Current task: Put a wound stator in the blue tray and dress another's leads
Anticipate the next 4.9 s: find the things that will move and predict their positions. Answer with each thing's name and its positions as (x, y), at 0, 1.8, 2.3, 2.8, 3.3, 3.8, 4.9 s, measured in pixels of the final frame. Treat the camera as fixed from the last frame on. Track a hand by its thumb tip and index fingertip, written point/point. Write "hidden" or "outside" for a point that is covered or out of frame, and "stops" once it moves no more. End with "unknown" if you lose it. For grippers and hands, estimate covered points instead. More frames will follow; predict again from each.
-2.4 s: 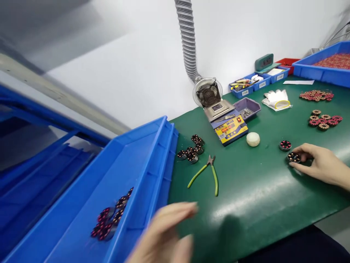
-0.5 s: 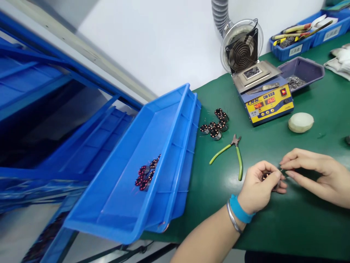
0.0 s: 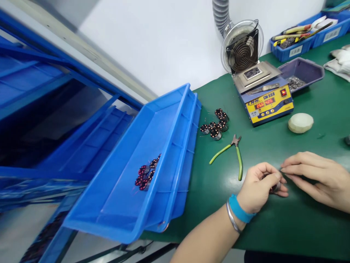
wound stator with thin leads: (272, 183) hidden hidden (264, 169) (264, 168) (267, 169) (265, 178)

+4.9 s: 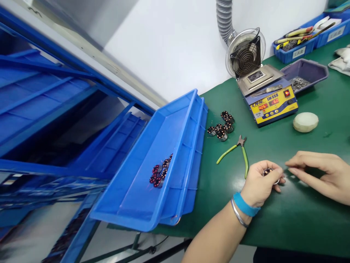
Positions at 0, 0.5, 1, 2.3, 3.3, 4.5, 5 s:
wound stator with thin leads: (270, 175) (270, 175) (270, 174) (275, 181) (272, 179) (273, 180) (271, 173)
left hand: (290, 171)/(280, 174) (292, 169)/(280, 175) (293, 169)/(281, 176) (291, 179)/(287, 183) (299, 180)/(287, 185) (295, 181)/(287, 184) (274, 177)/(267, 156)
right hand: (292, 172)/(286, 173) (292, 175)/(281, 175) (292, 174)/(283, 174) (290, 173)/(304, 188) (303, 181)/(290, 182) (299, 181)/(295, 187) (287, 188)/(281, 180)

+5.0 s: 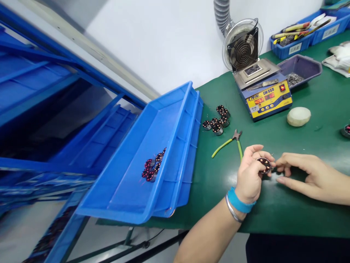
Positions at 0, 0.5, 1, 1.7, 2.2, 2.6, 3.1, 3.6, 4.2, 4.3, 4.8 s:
wound stator with thin leads: (265, 165) (269, 164) (269, 164) (281, 182) (275, 176) (273, 176) (274, 177) (270, 173) stops
left hand: (267, 168)/(261, 149) (275, 162)/(263, 144) (273, 158)/(256, 140) (303, 180)/(287, 180) (292, 165)/(281, 172) (291, 164)/(279, 171) (293, 166)/(281, 173) (291, 173)/(283, 176) (291, 170)/(281, 175) (293, 170)/(281, 175) (287, 170)/(281, 176)
right hand: (279, 179)/(274, 172) (278, 171)/(279, 173) (281, 169)/(282, 175) (291, 182)/(306, 189) (294, 167)/(291, 170) (289, 170)/(282, 172) (291, 168)/(282, 167) (292, 173)/(285, 173) (290, 170)/(282, 169) (293, 171)/(282, 172) (291, 172)/(284, 169)

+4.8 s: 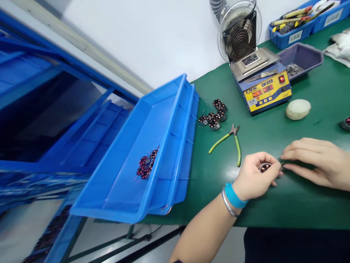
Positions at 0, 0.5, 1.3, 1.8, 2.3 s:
wound stator with thin leads: (265, 168) (265, 168) (265, 168) (273, 170) (277, 162)
left hand: (285, 165)/(279, 171) (287, 166)/(278, 170) (288, 165)/(279, 170) (279, 172)/(273, 151) (279, 161)/(269, 137)
right hand: (289, 167)/(282, 164) (287, 167)/(282, 165) (292, 160)/(291, 166) (285, 157)/(294, 167) (277, 167)/(268, 161)

